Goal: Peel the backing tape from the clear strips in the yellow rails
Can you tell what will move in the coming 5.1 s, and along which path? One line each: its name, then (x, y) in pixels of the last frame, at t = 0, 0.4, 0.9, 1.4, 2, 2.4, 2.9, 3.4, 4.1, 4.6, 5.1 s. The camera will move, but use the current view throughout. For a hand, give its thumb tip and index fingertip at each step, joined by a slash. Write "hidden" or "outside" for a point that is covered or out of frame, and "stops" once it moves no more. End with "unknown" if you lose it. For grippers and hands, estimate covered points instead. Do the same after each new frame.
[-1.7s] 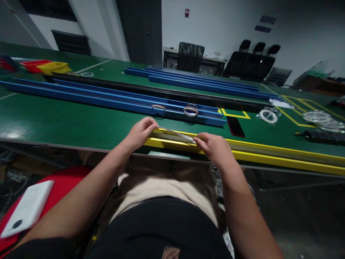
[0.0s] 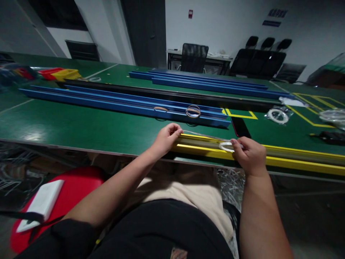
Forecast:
long yellow rail: (272, 157) (272, 157) (272, 157) (272, 157) (272, 157) (272, 157) (278, 167) (280, 174) (273, 165) (256, 170) (226, 163)
white tape roll: (227, 147) (230, 148) (219, 145) (229, 145) (244, 144) (244, 144) (236, 149) hidden hidden (237, 152) (238, 153)
left hand: (183, 130)/(181, 132) (172, 134)/(169, 136) (172, 139)/(169, 141) (170, 139)/(168, 141) (175, 140)/(178, 137) (199, 144)/(201, 142) (180, 143)/(179, 141) (157, 141)/(155, 140) (201, 148)/(201, 144) (178, 145)/(177, 142) (171, 145)/(170, 142)
right hand: (233, 141)/(236, 149) (224, 146)/(224, 141) (215, 146)/(220, 143) (213, 144)/(218, 143) (219, 141)/(217, 142) (217, 143)/(217, 142) (219, 142)/(219, 140) unknown

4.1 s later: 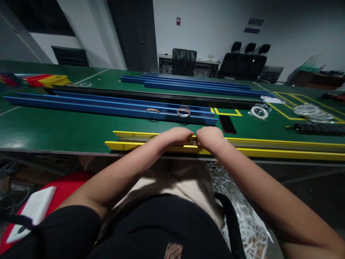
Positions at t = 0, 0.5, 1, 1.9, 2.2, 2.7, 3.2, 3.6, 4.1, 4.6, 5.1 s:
long yellow rail: (240, 147) (226, 151) (204, 148) (196, 149) (171, 149) (169, 149) (154, 147) (141, 149) (140, 149) (142, 146) (129, 147)
white tape roll: hidden (222, 145) (223, 145) (223, 146) (214, 146) (233, 143) (227, 147) (221, 146) (231, 141) (207, 143) (210, 142)
left hand: (191, 144)/(191, 141) (170, 143)/(169, 140) (163, 143)/(162, 141) (183, 143)/(181, 142) (158, 143)/(156, 142) (187, 146)/(185, 143) (198, 145)/(197, 143) (157, 142)/(155, 142) (165, 143)/(164, 141) (191, 144)/(190, 142) (152, 141)/(150, 141)

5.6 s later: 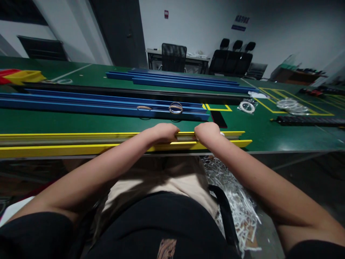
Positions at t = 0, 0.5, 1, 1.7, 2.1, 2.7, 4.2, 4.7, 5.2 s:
long yellow rail: (111, 145) (115, 146) (80, 145) (101, 144) (94, 142) (92, 142) (100, 142) (99, 141) (87, 142)
white tape roll: (221, 134) (218, 138) hidden hidden (178, 136) (192, 137) (200, 132) (201, 131) (200, 125)
left hand: (176, 140)/(175, 137) (179, 138)/(178, 138) (146, 138)/(147, 136) (174, 137)/(171, 136) (160, 138)/(155, 138) (172, 138)/(170, 137) (184, 137)/(185, 136) (185, 136)/(185, 136) (186, 139)/(184, 136)
right hand: (196, 137)/(198, 135) (206, 134)/(204, 130) (189, 136)/(197, 131) (190, 135)/(196, 132) (174, 136)/(182, 134) (185, 138)/(191, 132) (191, 137)/(193, 135) (192, 135)/(193, 131) (198, 131)/(197, 125)

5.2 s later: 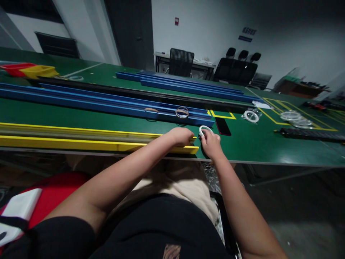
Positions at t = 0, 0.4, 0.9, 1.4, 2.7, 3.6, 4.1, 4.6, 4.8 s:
long yellow rail: (97, 140) (97, 140) (97, 140) (97, 140) (97, 140) (74, 140) (66, 138) (112, 137) (131, 138)
white tape roll: (206, 132) (206, 135) (204, 133) (201, 132) (205, 125) (197, 115) stops
left hand: (191, 144)/(189, 141) (192, 143)/(190, 141) (193, 143)/(190, 141) (192, 144)/(189, 141) (192, 143)/(190, 141) (182, 140)/(184, 138) (132, 139)/(130, 131) (184, 138)/(176, 139) (186, 141)/(182, 136)
right hand: (203, 137)/(202, 131) (202, 138)/(203, 137) (202, 137)/(201, 137) (205, 136)/(203, 130) (205, 132)/(203, 130) (175, 131)/(177, 127) (166, 146)/(178, 140) (187, 135)/(190, 141) (211, 137)/(212, 143)

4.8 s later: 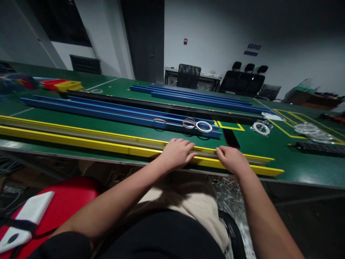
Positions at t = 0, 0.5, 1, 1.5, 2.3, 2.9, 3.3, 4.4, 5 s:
long yellow rail: (140, 147) (162, 149) (194, 154) (230, 161) (246, 162) (245, 163) (246, 162) (257, 167) (257, 176)
left hand: (193, 153)/(189, 147) (190, 147)/(184, 147) (172, 151)/(165, 143) (156, 153)/(153, 140) (170, 149)/(169, 144) (155, 147)/(152, 145) (153, 146)/(149, 144) (161, 160)/(163, 148) (155, 174)/(160, 159)
right hand: (218, 150)/(220, 156) (198, 147)/(201, 152) (207, 146)/(208, 153) (237, 150)/(236, 154) (192, 148)/(199, 150) (193, 148)/(198, 150) (194, 148)/(198, 150) (232, 171)/(224, 174) (234, 169)/(227, 168)

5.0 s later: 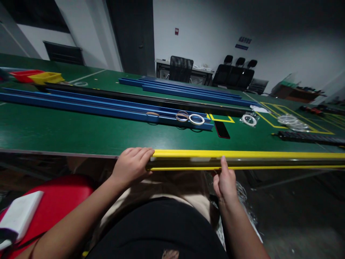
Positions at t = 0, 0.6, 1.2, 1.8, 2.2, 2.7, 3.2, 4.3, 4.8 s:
long yellow rail: (243, 160) (236, 158) (251, 146) (287, 88) (211, 82) (131, 118) (139, 142) (187, 144) (221, 149)
left hand: (149, 166)/(154, 151) (157, 170)/(163, 157) (174, 181)/(173, 159) (186, 172)/(195, 164) (173, 113)/(204, 91) (155, 135)/(171, 126) (157, 151)/(165, 138) (167, 148)/(165, 134) (153, 146)/(152, 132)
right hand: (223, 156)/(217, 156) (239, 155)/(236, 154) (264, 137)/(282, 138) (242, 118)/(291, 99) (208, 136)/(227, 117) (206, 163)/(201, 143) (206, 162)/(201, 146) (195, 144)/(195, 138) (234, 141)/(233, 143)

